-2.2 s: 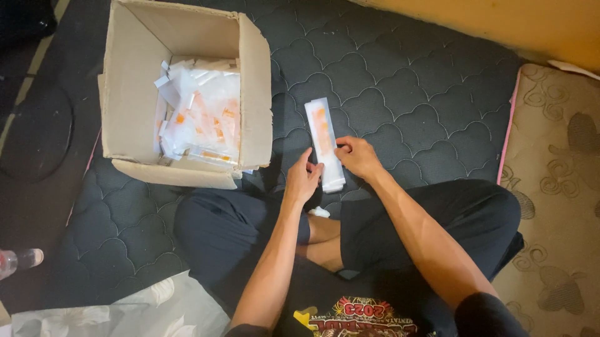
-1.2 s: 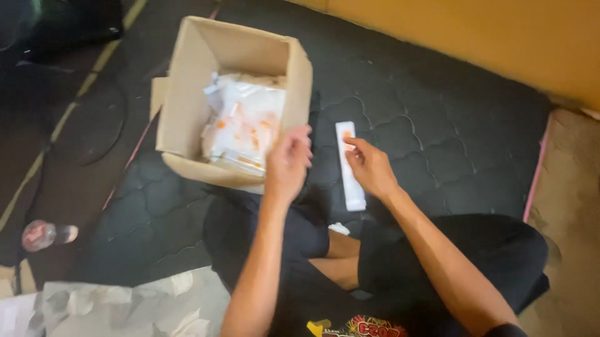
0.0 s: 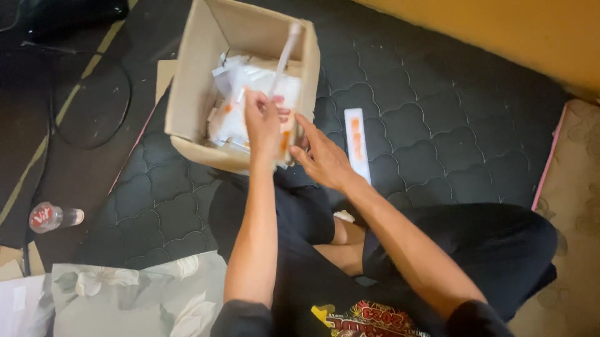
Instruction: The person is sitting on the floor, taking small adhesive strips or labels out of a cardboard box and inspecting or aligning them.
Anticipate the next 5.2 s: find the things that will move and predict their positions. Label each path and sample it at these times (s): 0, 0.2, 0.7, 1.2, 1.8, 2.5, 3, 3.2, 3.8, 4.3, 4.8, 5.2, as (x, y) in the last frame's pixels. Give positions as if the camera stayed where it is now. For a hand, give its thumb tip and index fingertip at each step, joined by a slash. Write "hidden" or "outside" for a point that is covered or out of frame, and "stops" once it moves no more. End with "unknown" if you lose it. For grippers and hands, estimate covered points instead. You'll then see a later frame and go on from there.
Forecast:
translucent plastic sleeve with orange print: (283, 62) (300, 65) (361, 143) (365, 150) (366, 158) (364, 150) (364, 155) (364, 157) (363, 156) (358, 156) (360, 153) (372, 146)
left hand: (269, 102)/(269, 99) (301, 117)/(296, 99) (347, 162)/(346, 149) (352, 165)/(346, 148) (358, 172)/(339, 164) (363, 163)/(356, 162) (364, 151)/(365, 154) (366, 151)/(366, 154) (362, 152)/(362, 152) (355, 152)/(355, 151) (359, 149)/(357, 146) (349, 155)/(348, 153)
right hand: (293, 148)/(298, 118) (340, 149)/(343, 118) (380, 138)/(387, 128) (387, 140)/(382, 137) (385, 147)/(384, 151) (380, 143)/(385, 126) (367, 148)/(370, 149) (369, 147)/(370, 149) (371, 146)/(372, 148) (369, 147)/(370, 149) (374, 144)/(371, 145) (407, 129)/(403, 131)

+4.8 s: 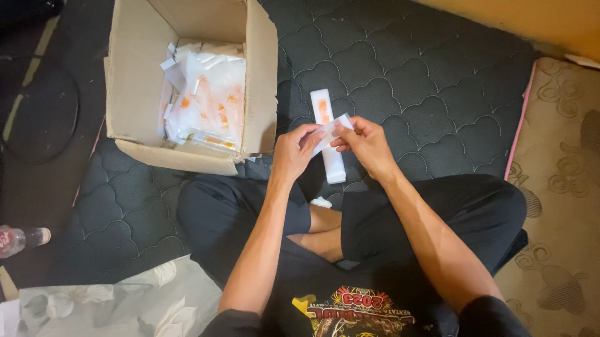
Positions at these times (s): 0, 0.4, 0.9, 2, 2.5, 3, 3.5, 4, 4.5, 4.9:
translucent plastic sleeve with orange print: (324, 137) (337, 128) (336, 114) (339, 120) (342, 119) (340, 127) (346, 121) (340, 120) (337, 119) (330, 124)
left hand: (323, 133)/(322, 130) (313, 141)/(313, 138) (286, 126)/(292, 126) (291, 133)/(295, 133) (297, 133)/(299, 124) (352, 125)/(346, 130) (308, 147)/(308, 147) (294, 138)/(301, 140) (283, 136)/(290, 130) (287, 140)/(292, 132)
right hand: (337, 126)/(336, 127) (371, 107)/(367, 109) (369, 106)/(367, 113) (371, 106)/(364, 119) (374, 103)/(366, 115) (358, 112)/(353, 130) (382, 100)/(374, 111) (378, 101)/(371, 114) (374, 103)/(371, 114) (391, 98)/(377, 104)

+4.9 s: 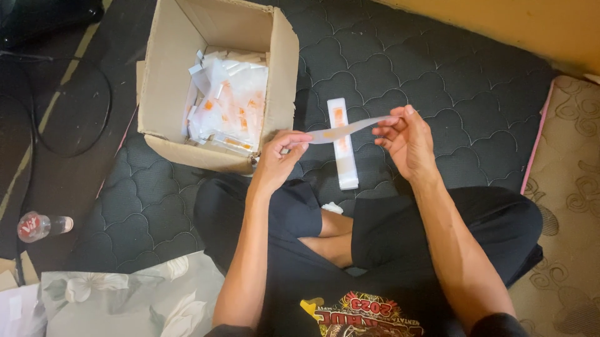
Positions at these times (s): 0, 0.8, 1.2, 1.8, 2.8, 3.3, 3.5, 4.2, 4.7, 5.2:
translucent plastic sleeve with orange print: (347, 130) (359, 126) (381, 133) (357, 130) (365, 125) (364, 132) (364, 132) (354, 137) (355, 142) (376, 130)
left hand: (305, 144)/(310, 136) (307, 141)/(306, 126) (326, 148)/(326, 130) (328, 140)/(312, 109) (309, 133)/(317, 133) (310, 138)/(316, 140) (308, 138)/(316, 139) (326, 137)/(320, 120) (355, 138)/(354, 141) (335, 144)/(334, 148)
right hand: (407, 107)/(393, 113) (411, 112)/(403, 101) (346, 135)/(344, 150) (388, 111)/(384, 119) (398, 117)/(391, 128) (384, 123)/(372, 113) (384, 122)/(374, 114) (373, 123)/(364, 130) (362, 129)/(355, 136) (410, 107)/(393, 106)

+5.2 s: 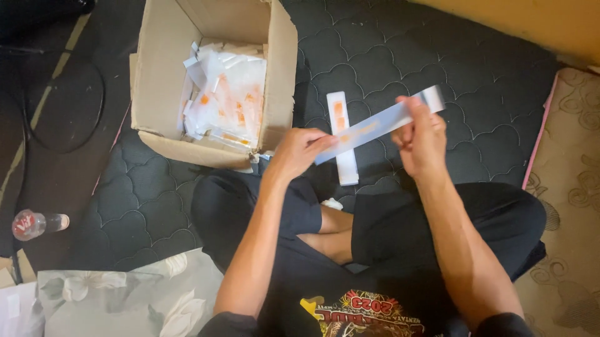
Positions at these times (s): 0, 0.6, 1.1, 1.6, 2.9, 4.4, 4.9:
translucent plastic sleeve with orange print: (378, 124) (370, 120) (383, 130) (364, 123) (365, 123) (351, 123) (355, 130)
left hand: (335, 139)/(335, 144) (305, 123)/(312, 126) (317, 132)/(323, 131) (301, 128)/(309, 131) (301, 130)/(310, 128) (299, 138)/(297, 118) (326, 138)/(311, 107)
right hand: (414, 100)/(395, 99) (414, 103)/(392, 100) (359, 128)/(344, 129) (395, 111)/(383, 105) (397, 112)/(384, 109) (391, 115)/(407, 94) (385, 110)/(385, 108)

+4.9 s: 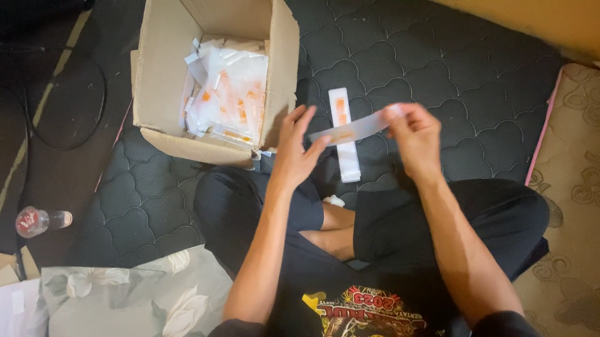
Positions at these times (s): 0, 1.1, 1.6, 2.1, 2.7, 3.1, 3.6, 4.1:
translucent plastic sleeve with orange print: (357, 129) (364, 114) (373, 122) (363, 122) (355, 135) (375, 125) (368, 121) (360, 116)
left hand: (328, 137)/(313, 106) (303, 123)/(312, 121) (321, 130)/(328, 127) (304, 132)/(312, 130) (353, 138)/(346, 121) (332, 153)/(328, 156) (307, 140)/(320, 137) (345, 168)/(347, 159)
right hand: (387, 109)/(387, 108) (417, 104)/(411, 105) (370, 120)/(362, 141) (405, 105)/(396, 108) (373, 122)/(371, 132) (418, 100)/(411, 105) (414, 102)/(405, 106) (371, 115)/(369, 118)

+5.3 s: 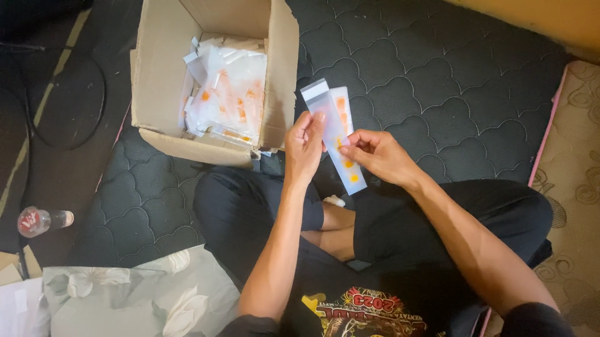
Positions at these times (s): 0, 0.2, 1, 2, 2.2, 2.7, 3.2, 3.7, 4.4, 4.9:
translucent plastic sleeve with orange print: (334, 137) (331, 134) (321, 118) (363, 118) (379, 123) (355, 127) (347, 149) (366, 122) (370, 122) (346, 126)
left hand: (320, 116)/(330, 120) (316, 113)/(325, 118) (294, 104)/(308, 89) (322, 142)/(324, 131) (333, 144)/(338, 133) (319, 146)/(320, 138) (359, 135)/(360, 139) (317, 141)/(324, 135) (331, 154)/(336, 150) (347, 150)/(350, 149)
right hand: (341, 152)/(342, 152) (338, 168)/(342, 166) (357, 154)/(357, 153) (403, 98)/(401, 87) (343, 144)/(342, 137) (395, 102)/(392, 98) (380, 114)/(371, 110) (420, 90)/(408, 84) (396, 98)/(395, 110) (359, 114)/(362, 103)

